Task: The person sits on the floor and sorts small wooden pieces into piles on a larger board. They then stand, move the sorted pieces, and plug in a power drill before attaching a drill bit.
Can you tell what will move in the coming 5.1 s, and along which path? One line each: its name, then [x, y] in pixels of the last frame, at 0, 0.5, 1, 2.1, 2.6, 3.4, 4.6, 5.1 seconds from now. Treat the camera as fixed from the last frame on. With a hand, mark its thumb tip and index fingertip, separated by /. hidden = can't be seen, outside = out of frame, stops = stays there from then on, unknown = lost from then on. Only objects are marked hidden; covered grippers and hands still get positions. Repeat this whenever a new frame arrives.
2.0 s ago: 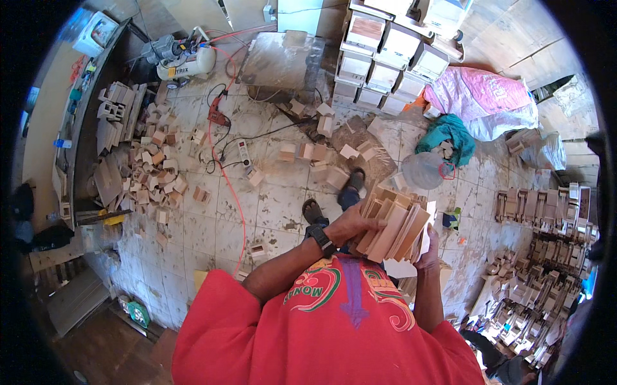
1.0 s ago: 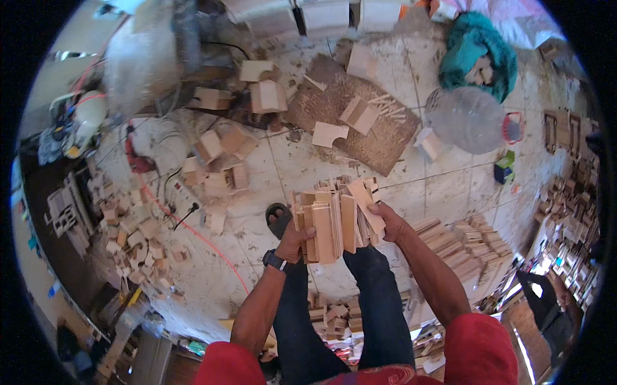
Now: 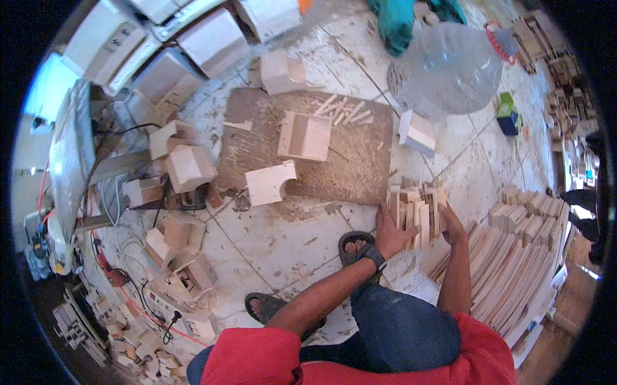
bundle of flat wooden pieces: [416, 214] [402, 209] [402, 209] [402, 209] hidden hidden hidden hidden
small notched wooden box: [270, 183] [263, 184] [206, 232] hidden hidden hidden hidden hidden
small striped wooden box: [305, 136] [305, 136] [240, 180] hidden hidden hidden hidden hidden
small pale wooden box: [282, 72] [282, 72] [282, 72] [253, 72] [157, 241] hidden hidden hidden
small white-sided wooden box: [417, 132] [417, 132] [417, 132] [341, 114] [165, 209] hidden hidden hidden
red power drill: [113, 273] [113, 273] [113, 273] [113, 273] [113, 273] [114, 282] [109, 332] [178, 303]
black drill power cord: hidden hidden hidden hidden [136, 305] [136, 305] [135, 308] [252, 270]
left hand: [415, 228]/[381, 201] [297, 194]/[295, 160] [212, 254]/[198, 218] [267, 89]/[265, 84] [154, 239]/[150, 231] [129, 263]/[125, 276] [130, 338]/[136, 337] [170, 320]/[176, 292]
right hand: [439, 204]/[436, 196] [405, 165]/[423, 129] [248, 213]/[261, 173] [362, 127]/[353, 103] [191, 187]/[167, 185] [318, 149]/[327, 124] [120, 197]/[125, 181] [247, 253]/[241, 232]

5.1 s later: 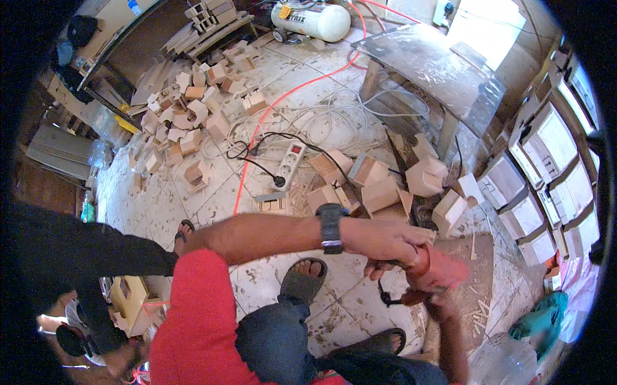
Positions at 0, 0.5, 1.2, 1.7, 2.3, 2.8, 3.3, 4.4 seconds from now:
red power drill: [436, 271] [511, 341] [488, 325] [473, 316] [471, 315] [471, 314] [462, 310] [462, 310]
black drill power cord: [384, 289] [397, 298] [326, 196] [380, 191] [376, 203] [394, 208] [372, 225] [282, 93]
left hand: [418, 261]/[429, 260] [384, 268]/[386, 254] [261, 59]/[255, 55] [380, 125]/[362, 103] [333, 147]/[335, 125] [355, 156]/[359, 144] [354, 227]/[357, 211] [225, 84]/[231, 82]
right hand: [428, 298]/[418, 277] [481, 357]/[478, 343] [472, 346]/[464, 335] [475, 309]/[467, 299] [471, 306]/[464, 297] [466, 312]/[464, 305] [378, 247]/[378, 237] [435, 207]/[440, 215]

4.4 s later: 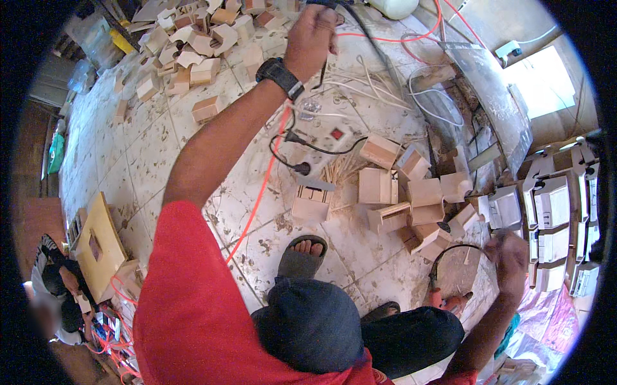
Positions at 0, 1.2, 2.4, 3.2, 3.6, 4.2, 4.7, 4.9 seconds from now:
black drill power cord: [386, 63] [385, 71] [423, 98] [415, 134] [407, 150] [389, 147] [401, 152] [399, 161]
white power strip with cable: [323, 144] [323, 144] [323, 144] [323, 144] [323, 144] [325, 150] [325, 166] [319, 170]
left hand: [339, 22]/[339, 22] [324, 89]/[324, 88] [281, 111]/[281, 79] [270, 134]/[271, 113] [282, 133]/[275, 133] [278, 111]/[277, 113] [280, 157]/[262, 151] [293, 193]/[293, 211]
right hand: [507, 240]/[498, 241] [426, 81]/[411, 92] [475, 113]/[459, 118] [439, 147]/[435, 155] [432, 165]/[434, 158] [277, 143]/[286, 142] [335, 143]/[332, 154] [324, 147]/[325, 158]

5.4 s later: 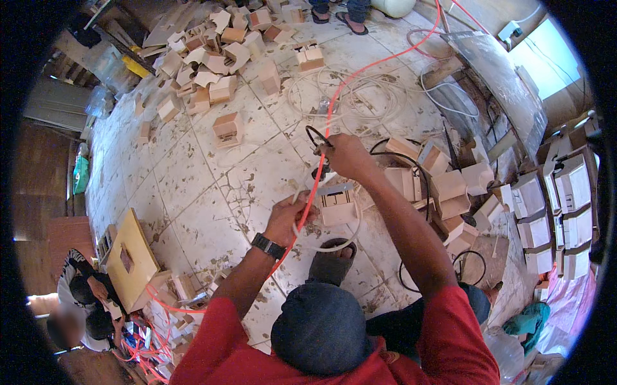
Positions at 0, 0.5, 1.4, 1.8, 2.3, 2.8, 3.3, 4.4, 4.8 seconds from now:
black drill power cord: [405, 159] [426, 191] hidden hidden hidden hidden hidden hidden hidden
white power strip with cable: [326, 173] [381, 173] [366, 204] stops
left hand: [304, 194]/[312, 193] [274, 178]/[272, 177] [251, 350]/[245, 344] [279, 371]/[283, 372] outside outside outside outside outside
right hand: [327, 151]/[333, 150] [398, 157]/[390, 151] [412, 186]/[406, 175] [305, 272]/[297, 256] [201, 357]/[195, 351] [190, 380]/[186, 373] outside [169, 352]/[165, 340] [170, 349]/[166, 338]

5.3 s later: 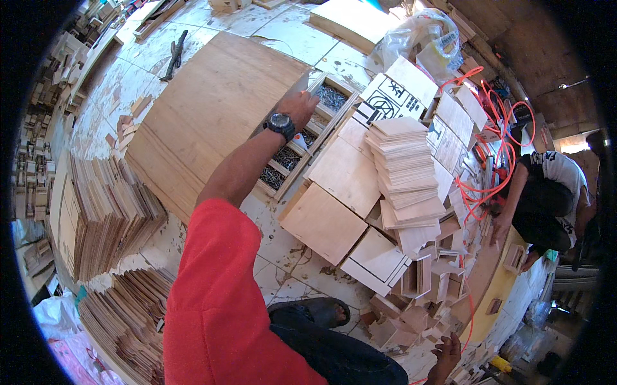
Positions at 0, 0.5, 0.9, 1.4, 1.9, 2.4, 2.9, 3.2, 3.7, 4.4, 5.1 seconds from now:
left hand: [307, 109]/[311, 106] [310, 129]/[312, 127] [319, 128]/[315, 127] [311, 119]/[308, 120] [303, 113]/[306, 104] [452, 59]/[453, 55] outside outside outside outside outside
right hand: [448, 340]/[451, 334] [447, 340]/[449, 335] [442, 346]/[444, 341] [437, 347]/[439, 342] [429, 359]/[433, 353] outside outside outside outside outside/[207, 384] outside

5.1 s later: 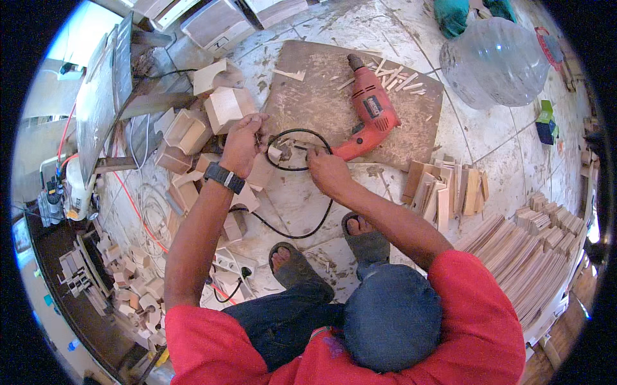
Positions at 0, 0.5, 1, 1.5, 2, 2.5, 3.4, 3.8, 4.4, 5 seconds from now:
red power drill: [373, 109] [373, 109] [373, 109] [367, 106] [343, 118] [269, 204] [210, 239] [216, 232] [212, 238] [216, 238]
thin metal drill bit: [301, 147] [318, 142] [309, 169] [308, 182] [218, 105] hidden [85, 344] [88, 345] [92, 347] [101, 347]
left hand: [267, 123]/[272, 119] [317, 151]/[324, 160] [325, 165]/[322, 173] [291, 172]/[298, 168] [223, 110]/[234, 96] unknown
right hand: [311, 162]/[314, 156] [325, 156]/[327, 149] [331, 166]/[326, 153] [363, 99]/[385, 82] [338, 147]/[364, 93] [278, 241]/[262, 154] [232, 265]/[180, 204] [237, 261]/[190, 193] [234, 264]/[189, 202] [238, 264]/[193, 201]

